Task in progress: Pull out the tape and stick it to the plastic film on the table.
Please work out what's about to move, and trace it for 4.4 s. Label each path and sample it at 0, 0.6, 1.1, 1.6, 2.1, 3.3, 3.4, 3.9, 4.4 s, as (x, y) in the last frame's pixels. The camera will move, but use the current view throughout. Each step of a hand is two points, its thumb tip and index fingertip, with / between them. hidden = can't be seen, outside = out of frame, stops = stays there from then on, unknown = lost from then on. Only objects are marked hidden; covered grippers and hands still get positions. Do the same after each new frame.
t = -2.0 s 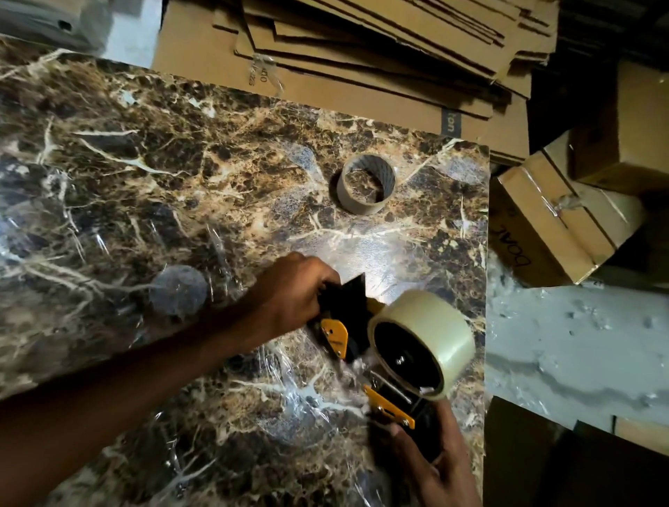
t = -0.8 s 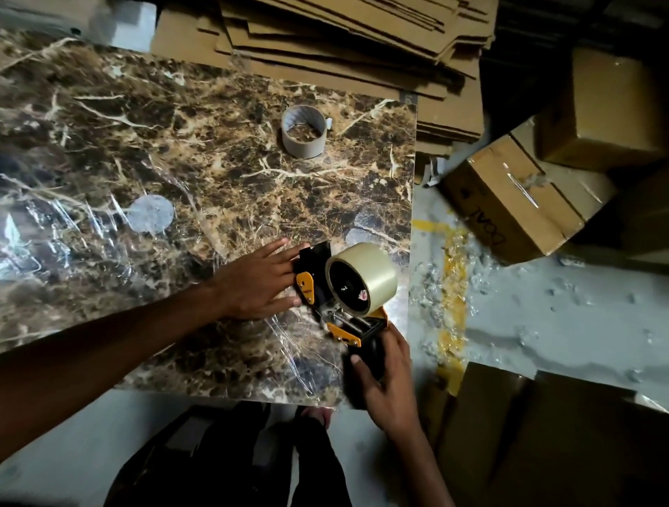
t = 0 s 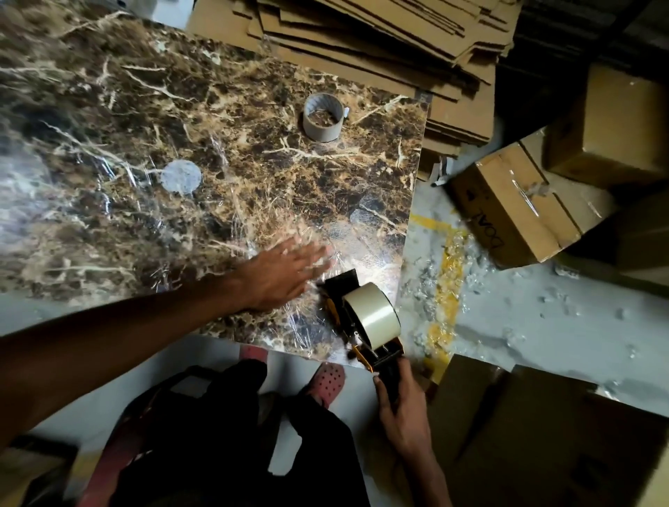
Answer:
orange and black tape dispenser with clear tape roll: (364, 325) (391, 377) (428, 428) (445, 443) (458, 437) (447, 418) (441, 417) (456, 418) (429, 401)
left hand: (311, 284)/(330, 254) (337, 359)/(347, 338) (349, 392)/(381, 370) (356, 372)/(382, 338) (354, 372)/(382, 339) (357, 399)/(387, 349) stops
right hand: (376, 376)/(380, 372) (405, 426)/(407, 402) (435, 469)/(435, 444) (444, 494)/(444, 471) (444, 487)/(440, 479) (439, 467)/(435, 455) (437, 467)/(435, 456) (445, 468)/(435, 462) (446, 452)/(444, 450)

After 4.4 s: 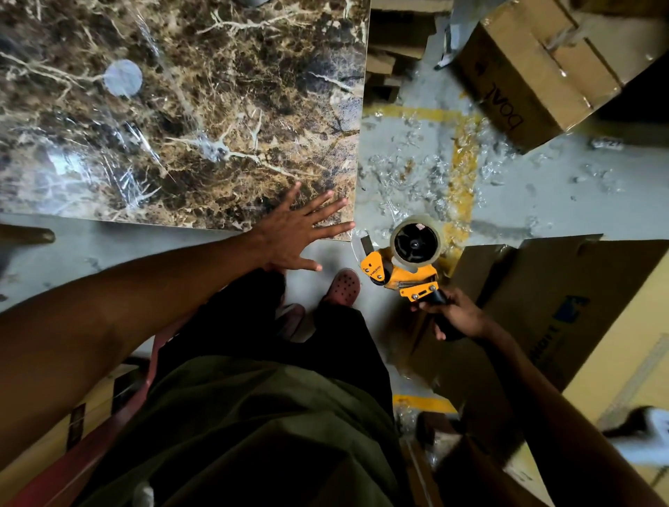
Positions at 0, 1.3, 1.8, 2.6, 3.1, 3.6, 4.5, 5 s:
orange and black tape dispenser with clear tape roll: (406, 266) (414, 274) (403, 264) (399, 263) (461, 271) (450, 282) (425, 283) (430, 266)
left hand: (326, 268)/(351, 218) (325, 267)/(351, 217) (325, 265)/(351, 216) (322, 265)/(350, 215) (322, 265)/(351, 215) (321, 264)/(350, 215) (320, 263)/(350, 214) (314, 253)/(349, 205)
right hand: (422, 306)/(421, 306) (437, 316)/(430, 312) (445, 298)/(437, 293) (447, 294)/(438, 293) (459, 324)/(453, 324) (458, 331)/(451, 323) (425, 338)/(440, 344) unknown

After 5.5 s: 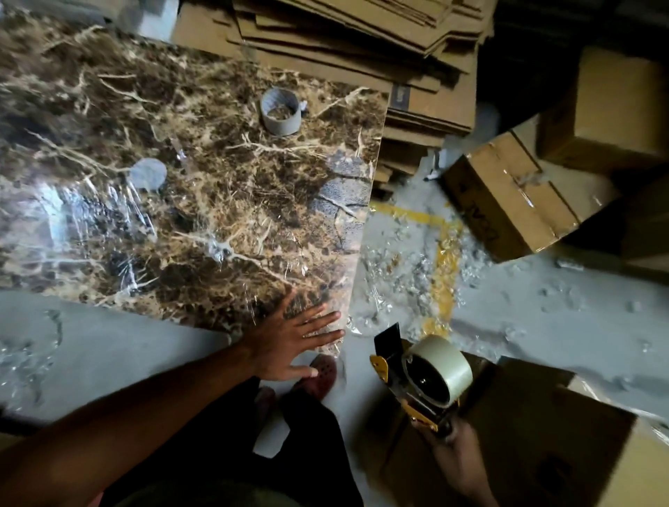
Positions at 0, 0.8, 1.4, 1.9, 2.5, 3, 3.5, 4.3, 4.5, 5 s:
orange and black tape dispenser with clear tape roll: (422, 378) (358, 295) (340, 242) (317, 225) (310, 238) (318, 253) (329, 232) (341, 238) (347, 239) (353, 241)
left hand: (316, 369)/(342, 327) (302, 257)/(311, 301) (294, 262)/(284, 257) (265, 239)/(268, 238) (262, 257)/(260, 259) (277, 231)/(294, 221) (279, 202)/(285, 206) (304, 191)/(293, 207) (304, 201)/(297, 182) (306, 246)/(311, 220)
right hand: (410, 427)/(421, 423) (335, 343)/(337, 344) (304, 292)/(304, 275) (280, 273)/(292, 257) (266, 284)/(270, 280) (305, 300)/(310, 303) (316, 273)/(332, 256) (341, 277)/(351, 267) (354, 277)/(361, 267) (356, 280)/(361, 267)

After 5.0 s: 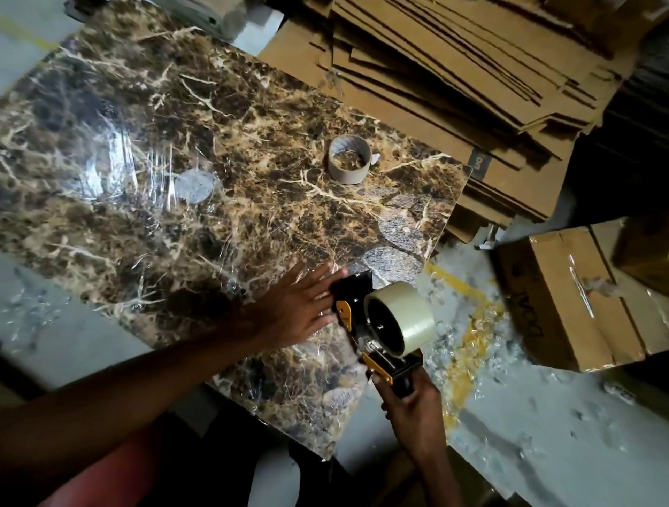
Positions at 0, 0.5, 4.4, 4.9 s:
orange and black tape dispenser with clear tape roll: (385, 328) (386, 343) hidden hidden
left hand: (331, 315)/(345, 285) (341, 339)/(349, 308) unknown
right hand: (375, 378)/(385, 362) (397, 392)/(403, 391) unknown

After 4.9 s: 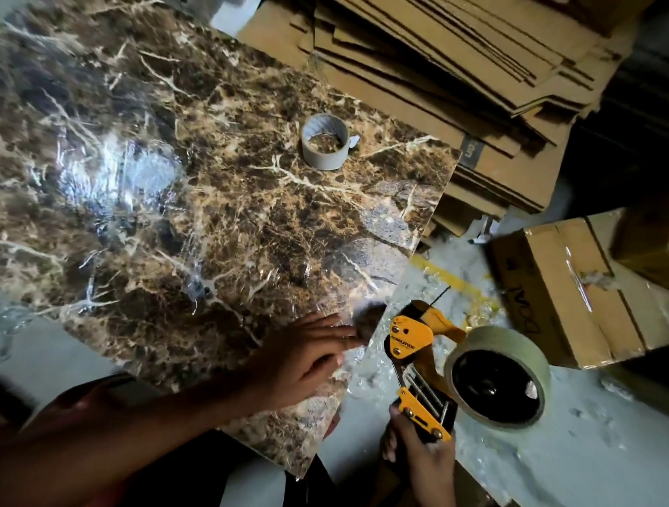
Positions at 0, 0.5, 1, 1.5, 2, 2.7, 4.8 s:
orange and black tape dispenser with clear tape roll: hidden (424, 341) (421, 329) (382, 316) (402, 303) (403, 306) (424, 397)

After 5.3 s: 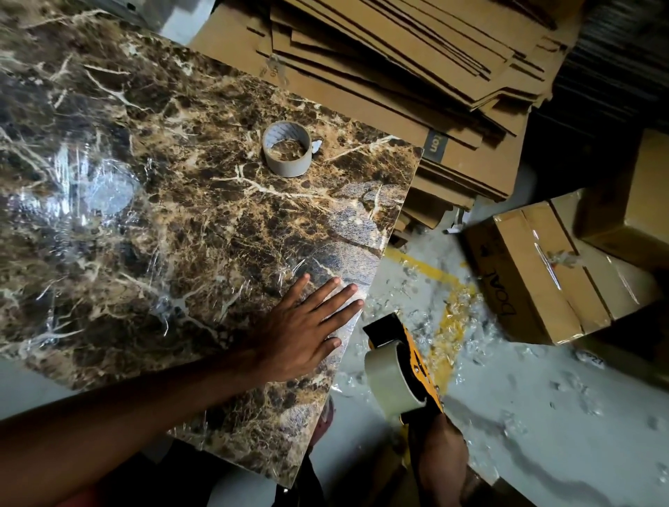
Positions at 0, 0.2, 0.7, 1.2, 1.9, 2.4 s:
orange and black tape dispenser with clear tape roll: (424, 376) (432, 370) (453, 353) (394, 304) (239, 224) (244, 220)
left hand: (339, 336)/(355, 295) (337, 337)/(355, 296) (337, 337)/(363, 308) (323, 323)/(329, 270) (172, 285)/(182, 234) (172, 273)/(181, 213)

